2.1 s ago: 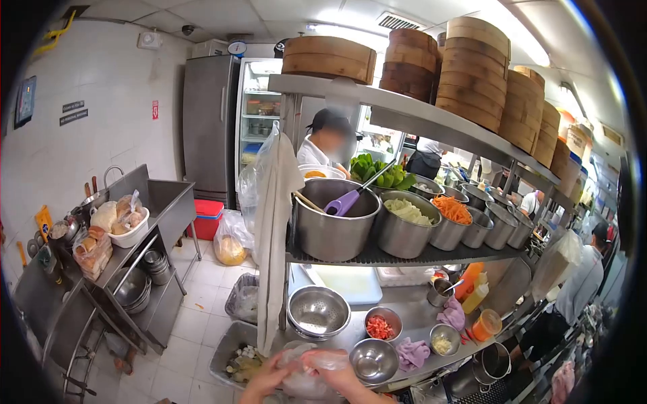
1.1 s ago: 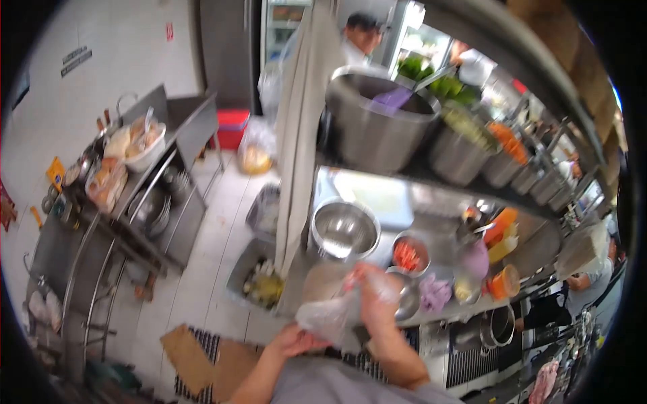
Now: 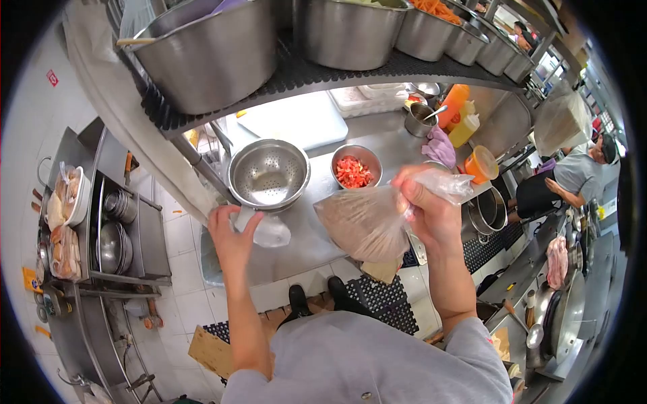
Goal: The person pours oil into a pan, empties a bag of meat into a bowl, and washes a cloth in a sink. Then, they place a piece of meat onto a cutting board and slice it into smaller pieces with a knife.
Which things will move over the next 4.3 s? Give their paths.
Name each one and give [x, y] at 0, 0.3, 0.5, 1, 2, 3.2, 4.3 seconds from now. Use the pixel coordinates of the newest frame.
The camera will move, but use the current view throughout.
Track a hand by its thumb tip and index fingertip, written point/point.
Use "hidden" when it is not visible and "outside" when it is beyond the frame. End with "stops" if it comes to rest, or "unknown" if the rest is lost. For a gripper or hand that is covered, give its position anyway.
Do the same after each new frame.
clear plastic bag of minced meat: [369, 220] [380, 245] [377, 260] [372, 248] [366, 221] [387, 224] [368, 215]
crumpled empty plastic bag: [266, 230] [252, 228] stops
left hand: [256, 217]/[234, 209] [348, 281]/[354, 197] [320, 282]/[346, 222] [326, 268]/[363, 251] [363, 222]/[357, 221] [381, 215]/[373, 210] [381, 201]/[382, 192]
right hand: [410, 180]/[398, 180] [392, 202]/[385, 200] [395, 214]/[386, 214] [360, 183]/[354, 189] [375, 235]/[348, 226] [382, 208]/[366, 206] [365, 194]/[356, 196]

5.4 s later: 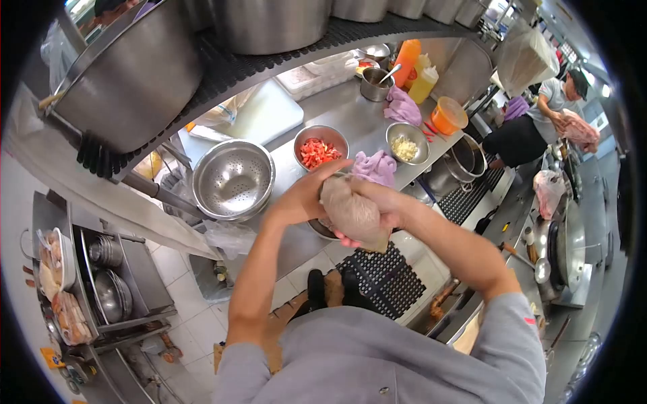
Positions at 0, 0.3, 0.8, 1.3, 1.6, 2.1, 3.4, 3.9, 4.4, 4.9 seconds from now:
clear plastic bag of minced meat: [352, 210] [355, 218] [356, 214] [358, 208] [360, 210] [366, 218] [375, 229] [384, 230] [386, 228] [395, 233]
left hand: [345, 208]/[347, 167] [346, 229]/[357, 230] [358, 208]/[369, 197] [366, 198]/[382, 190] [359, 190]/[373, 188] [350, 193]/[371, 189] [349, 182]/[360, 200] [339, 173]/[351, 190] [345, 192]/[357, 186] [340, 188]/[349, 181]
right hand: [343, 188]/[330, 218] [357, 232]/[363, 226] [366, 218]/[376, 208] [376, 205]/[377, 201] [371, 209]/[380, 205] [367, 208]/[374, 209] [373, 223]/[375, 220] [374, 222]/[378, 217] [377, 216]/[380, 214] [385, 221]/[393, 221]

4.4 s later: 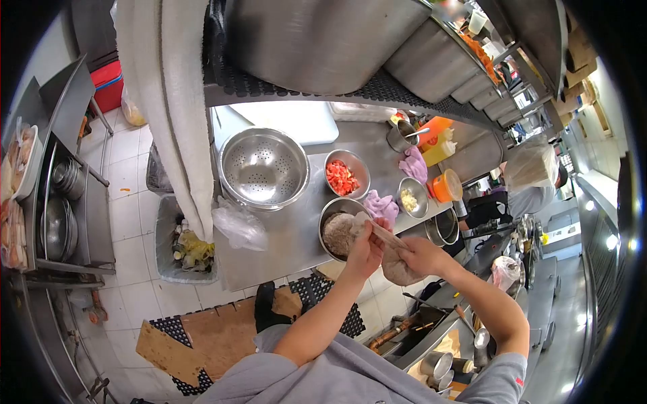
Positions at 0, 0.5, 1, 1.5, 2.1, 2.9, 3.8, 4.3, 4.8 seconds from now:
clear plastic bag of minced meat: [397, 263] [403, 269] [402, 277] [382, 284] [398, 268] [533, 279] hidden hidden hidden
left hand: [368, 221]/[380, 220] [362, 216]/[373, 213] [360, 216]/[369, 213] [377, 220]/[383, 226] [399, 245]/[393, 250] [355, 255]/[352, 248] unknown
right hand: [399, 250]/[397, 249] [404, 257]/[407, 259] [407, 265]/[406, 265] [374, 281]/[372, 281] [388, 268]/[386, 261] [523, 278]/[523, 276] unknown

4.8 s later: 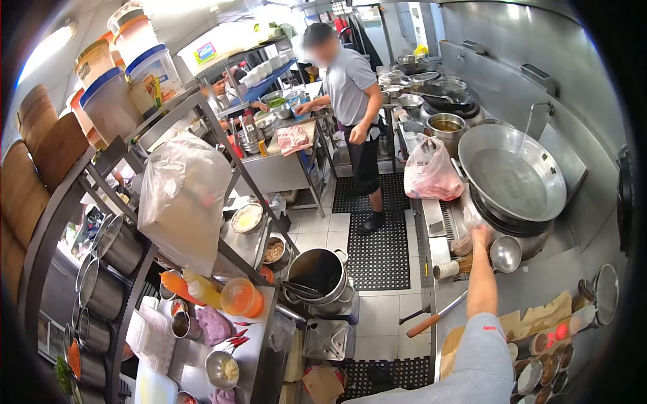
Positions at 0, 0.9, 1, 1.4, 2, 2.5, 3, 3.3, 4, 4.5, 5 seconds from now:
purple cleaning cloth: [222, 398] [222, 398] [222, 398] [222, 398] [222, 398] [222, 398] outside outside outside outside outside

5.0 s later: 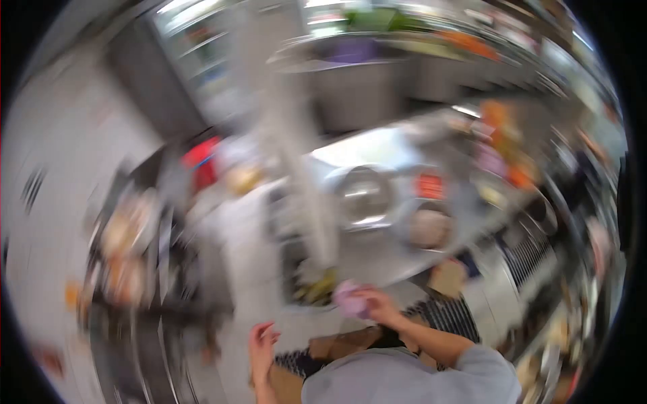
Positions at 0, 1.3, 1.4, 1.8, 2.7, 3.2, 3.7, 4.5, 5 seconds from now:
purple cleaning cloth: [351, 299] [118, 388] [116, 390] [116, 380] [112, 372] [117, 384] [119, 376] [112, 368] [117, 366]
left hand: [270, 330]/[270, 325] outside outside [134, 389]/[136, 391] [111, 374]/[111, 376] [117, 390]/[117, 382] [115, 376]/[119, 380] [104, 366]/[107, 369] [115, 367]/[113, 365]
right hand: [360, 311]/[354, 297] [114, 387]/[112, 392] [114, 387]/[112, 393] [114, 381]/[113, 381] [110, 369]/[109, 371] [113, 378]/[113, 382] [114, 396]/[116, 396] [115, 360]/[118, 365] [112, 367]/[112, 367]

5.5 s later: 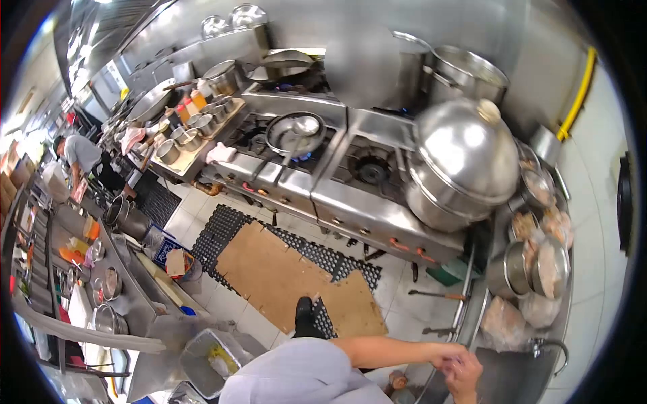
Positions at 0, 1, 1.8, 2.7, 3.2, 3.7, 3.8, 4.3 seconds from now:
purple cleaning cloth: [455, 362] [215, 319] [190, 285] [128, 255] [102, 239] [111, 259] stops
black frying pan: [295, 134] [293, 134] [341, 138] hidden hidden hidden hidden hidden
long steel ladle: [298, 137] [299, 141] [346, 143] hidden hidden hidden hidden hidden
left hand: [464, 362]/[468, 364] [202, 310]/[208, 314] [182, 266]/[190, 272] unknown
right hand: [451, 370]/[451, 367] [267, 168]/[269, 172] [320, 187]/[324, 189] unknown

